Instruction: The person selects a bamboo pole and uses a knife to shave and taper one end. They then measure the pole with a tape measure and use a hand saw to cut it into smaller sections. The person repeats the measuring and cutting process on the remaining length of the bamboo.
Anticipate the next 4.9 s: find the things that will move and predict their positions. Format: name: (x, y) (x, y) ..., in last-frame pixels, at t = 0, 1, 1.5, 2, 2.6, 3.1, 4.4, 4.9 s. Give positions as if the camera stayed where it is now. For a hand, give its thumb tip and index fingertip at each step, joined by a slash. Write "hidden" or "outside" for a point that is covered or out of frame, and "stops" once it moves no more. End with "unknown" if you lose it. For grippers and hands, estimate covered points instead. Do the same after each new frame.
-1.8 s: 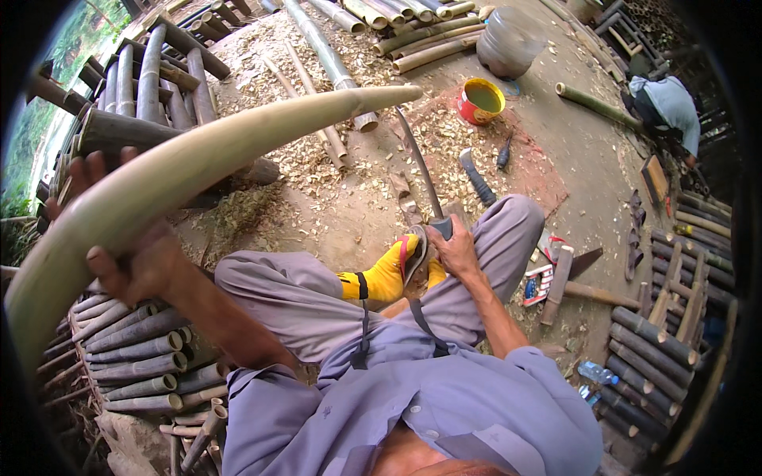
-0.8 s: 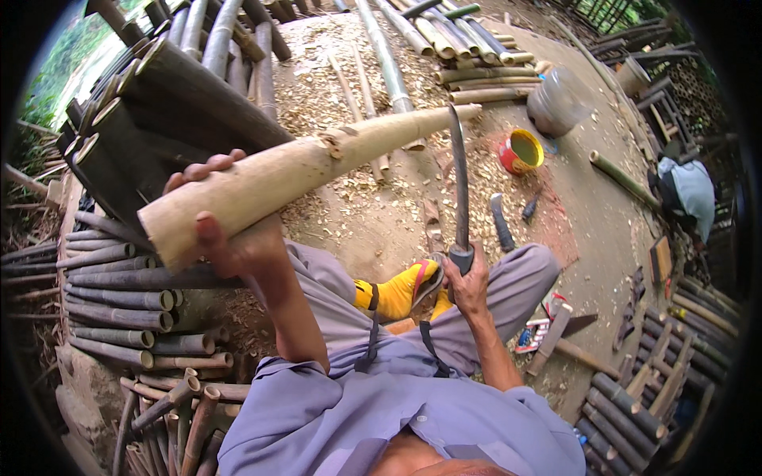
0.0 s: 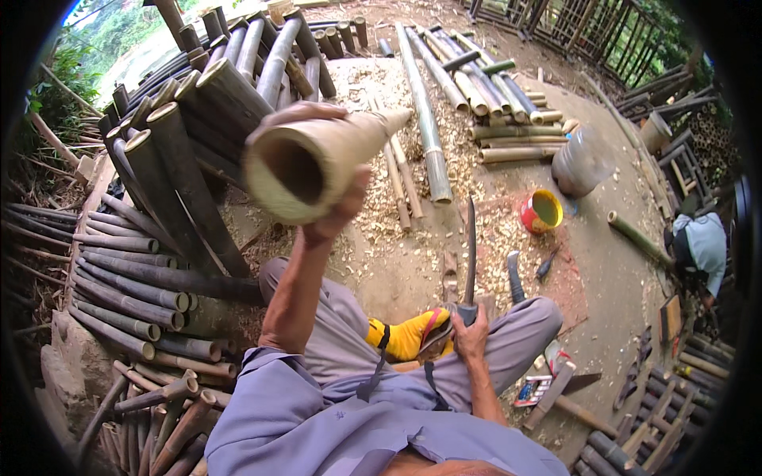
pale shaved bamboo pole: (339, 145) (488, 219) (491, 232) (354, 214) (439, 249) (497, 263) (468, 262) (476, 266)
long knife with wooden handle: (470, 274) (471, 314) (467, 326) (437, 269) (567, 275) (569, 322) (540, 318) (540, 318)
left hand: (375, 171)/(298, 101) (515, 286)/(542, 243) (513, 305)/(540, 263) (363, 277)/(305, 251) (451, 365)/(469, 344) (507, 355)/(532, 337) (468, 321)/(471, 308) (509, 307)/(507, 305)
right hand: (456, 314)/(468, 307) (454, 320)/(469, 317) (453, 321)/(467, 316) (430, 316)/(445, 303) (534, 311)/(542, 304) (541, 349)/(554, 349) (490, 348)/(499, 321) (546, 405)/(564, 379)

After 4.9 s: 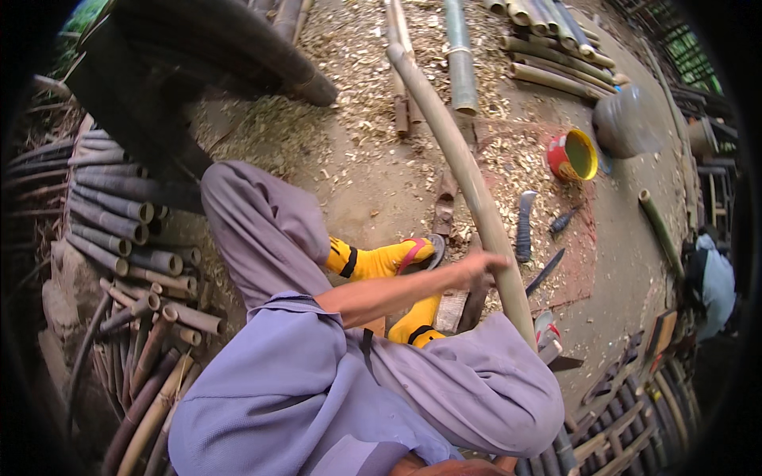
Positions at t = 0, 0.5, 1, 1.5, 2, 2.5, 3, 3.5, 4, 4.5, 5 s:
pale shaved bamboo pole: (479, 196) (454, 225) (400, 192) (425, 197) (408, 168) (414, 169) (429, 171) (441, 173) (427, 172) (418, 169) (418, 169)
hand saw with stars-and-stripes handle: (564, 364) (564, 364) (564, 364) (564, 364) (564, 364) (564, 364) (564, 364) (564, 364) (548, 360) (593, 300) (509, 226)
brown wooden log piece: (474, 303) (474, 303) (474, 303) (479, 270) (486, 303) (490, 315) stops
long grey-green bamboo pole: (460, 50) (460, 50) (460, 50) (460, 50) (460, 50) (460, 50) (460, 50) (460, 50) (460, 50) (460, 50) (436, 64)
left hand: (508, 261)/(506, 256) (435, 215)/(433, 214) (362, 174)/(362, 178) (399, 203)/(411, 179) (395, 178)/(402, 156) (398, 171)/(395, 159) (418, 177)/(424, 153) (458, 196)/(463, 175) (461, 198)/(468, 173) (476, 147)/(483, 128) (421, 101)/(433, 83)
right hand: (518, 389)/(546, 366) (556, 312)/(572, 291) (460, 291)/(470, 276) (456, 307)/(480, 301) (454, 339)/(473, 336) (446, 357)/(464, 356) (470, 375)/(488, 374) (490, 359)/(508, 358) (513, 371)/(521, 377) (533, 358)/(548, 363) (471, 309)/(490, 298)

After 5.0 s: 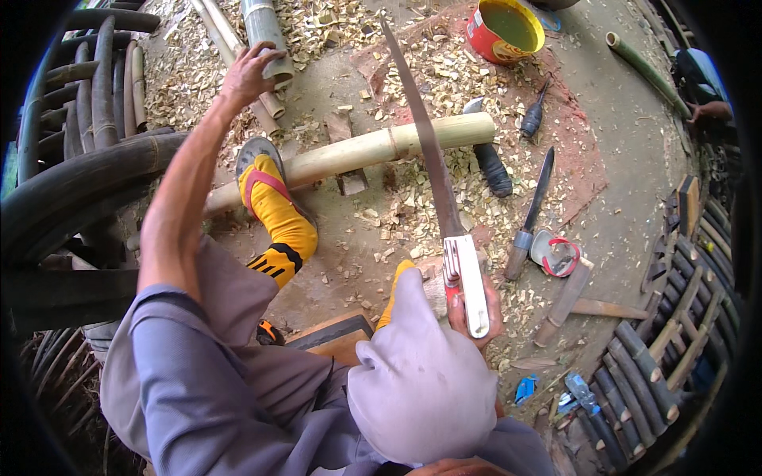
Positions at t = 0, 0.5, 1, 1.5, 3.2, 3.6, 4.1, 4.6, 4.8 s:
pale shaved bamboo pole: (312, 167) (291, 161) (307, 159) stops
hand saw with stars-and-stripes handle: (443, 196) (457, 182) (460, 144) stops
orange and black tape measure: (269, 333) (269, 333) hidden hidden (359, 233) (317, 194) (411, 143) (435, 146) (434, 146)
left hand: (283, 80)/(284, 52) (217, 238)/(220, 221) (273, 273)/(266, 256) (369, 332)/(367, 299) (163, 239)/(166, 235) (191, 217)/(197, 213) (187, 216)/(190, 213) (172, 222)/(178, 220) (172, 223)/(178, 220)
right hand: (456, 301)/(476, 277) (498, 250)/(488, 257) (517, 248)/(533, 238) (471, 332)/(483, 323) (415, 215)/(424, 205) (342, 187)/(357, 176) (411, 147)/(429, 133) (412, 148)/(436, 140) (412, 148)/(436, 139)

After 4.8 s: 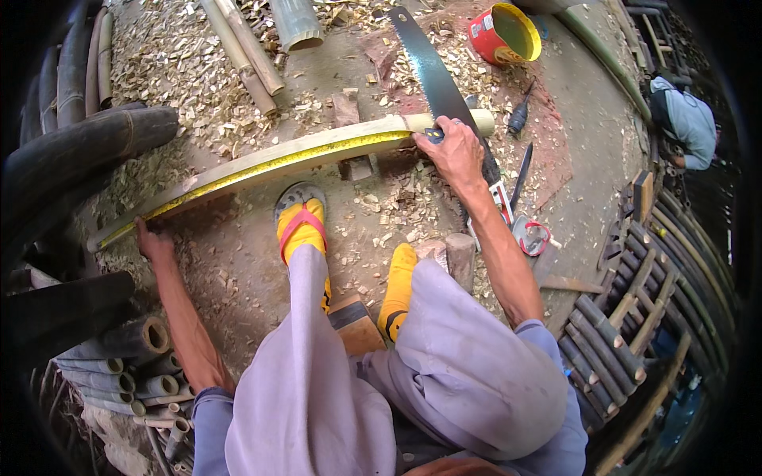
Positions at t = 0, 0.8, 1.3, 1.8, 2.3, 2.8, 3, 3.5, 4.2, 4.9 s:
pale shaved bamboo pole: (292, 150) (292, 150) (292, 150) (268, 142) (274, 139) (271, 115) (270, 115) (277, 120) (280, 132) (277, 135)
hand saw with stars-and-stripes handle: (450, 109) (450, 109) (450, 109) (450, 109) (465, 142) (466, 140) (473, 149) (478, 183) (426, 166) (431, 184)
orange and black tape measure: (431, 136) (404, 212) hidden hidden hidden hidden hidden hidden hidden hidden
left hand: (136, 218)/(141, 214) (318, 198)/(327, 198) (270, 189)/(266, 162) (221, 242)/(222, 195) (308, 170)/(302, 140) (315, 135)/(302, 109) (317, 135)/(306, 112) (335, 122)/(322, 97) (375, 103)/(360, 91) (369, 101)/(354, 90)
right hand: (419, 137)/(440, 130) (401, 221)/(412, 220) (475, 304)/(473, 306) (486, 259)/(499, 254) (490, 220)/(507, 217) (482, 215)/(516, 206) (489, 220)/(517, 211) (472, 257)/(483, 229) (433, 248)/(442, 220) (445, 268)/(452, 250)

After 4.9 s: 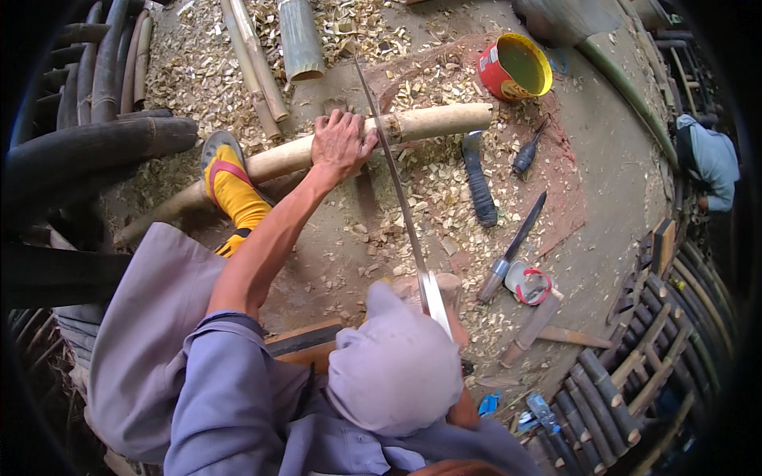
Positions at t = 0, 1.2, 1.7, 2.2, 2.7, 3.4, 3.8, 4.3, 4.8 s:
pale shaved bamboo pole: (298, 155) (298, 149) (337, 123) (330, 124) (332, 134) (301, 148) (315, 139) (336, 130) (309, 130)
hand saw with stars-and-stripes handle: (405, 220) (395, 172) (371, 146) (371, 146) (371, 146) (371, 146) (371, 146) (565, 209) (580, 245)
brown wooden log piece: (448, 292) (448, 292) (440, 306) (528, 312) (512, 319) stops
pale flat wooden block: (421, 305) (421, 305) (421, 305) (421, 305) (449, 322) (557, 289) stops
left hand: (370, 133)/(358, 121) (376, 130)/(363, 121) (343, 123)/(341, 105) (341, 126)/(341, 114) (346, 134)/(345, 120) (356, 134)/(358, 120) (357, 131)/(354, 116) (360, 124)/(353, 106) (292, 157)/(292, 127)
right hand: (422, 306)/(431, 289) (411, 248)/(417, 230) (429, 331)/(466, 316) (499, 329)/(525, 329) (416, 345)/(454, 324) (553, 281)/(574, 276) (383, 265)/(397, 232) (515, 260)/(525, 260) (537, 298)/(557, 297)

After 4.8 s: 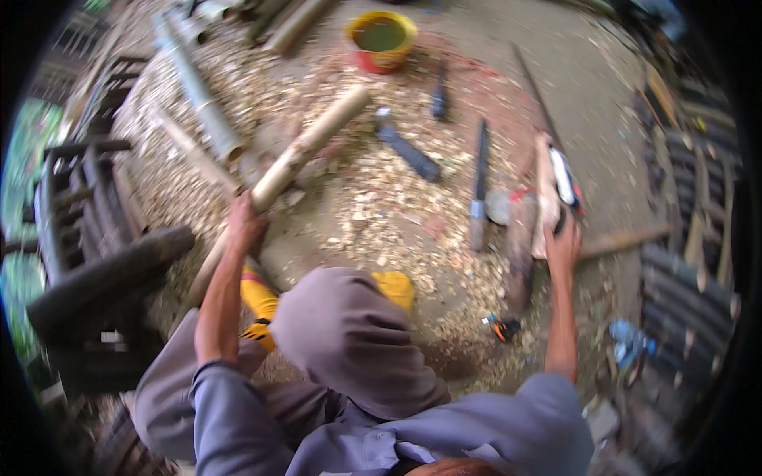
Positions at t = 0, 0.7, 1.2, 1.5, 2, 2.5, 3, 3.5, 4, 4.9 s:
pale shaved bamboo pole: (264, 190) (249, 187) (263, 202) (271, 211) (281, 212) (281, 212) (272, 203) stops
hand saw with stars-and-stripes handle: (550, 143) (548, 133) (548, 133) (548, 133) (548, 133) (548, 133) (548, 133) (548, 133) (560, 117) (355, 218)
pale flat wooden block: (544, 190) (349, 200) (291, 190) (295, 192) (308, 196) (306, 195) (300, 197) stops
small notched wooden block: hidden (252, 173) (252, 173) (252, 173) (256, 169) (169, 213) stops
left hand: (266, 216)/(255, 195) (261, 201)/(240, 180) (277, 198)/(263, 187) (274, 188)/(272, 189) (275, 184)/(267, 181) (242, 193)/(228, 180) (277, 221)/(263, 202) (303, 187)/(281, 156) (312, 174)/(297, 154) (313, 174)/(300, 162)
right hand: (548, 222)/(570, 209) (384, 259)/(388, 226) (327, 240)/(311, 208) (334, 247)/(320, 217) (341, 248)/(332, 220) (340, 249)/(327, 220) (410, 214)/(416, 184) (571, 218)/(574, 192) (576, 179)/(583, 173) (418, 289)/(414, 256)

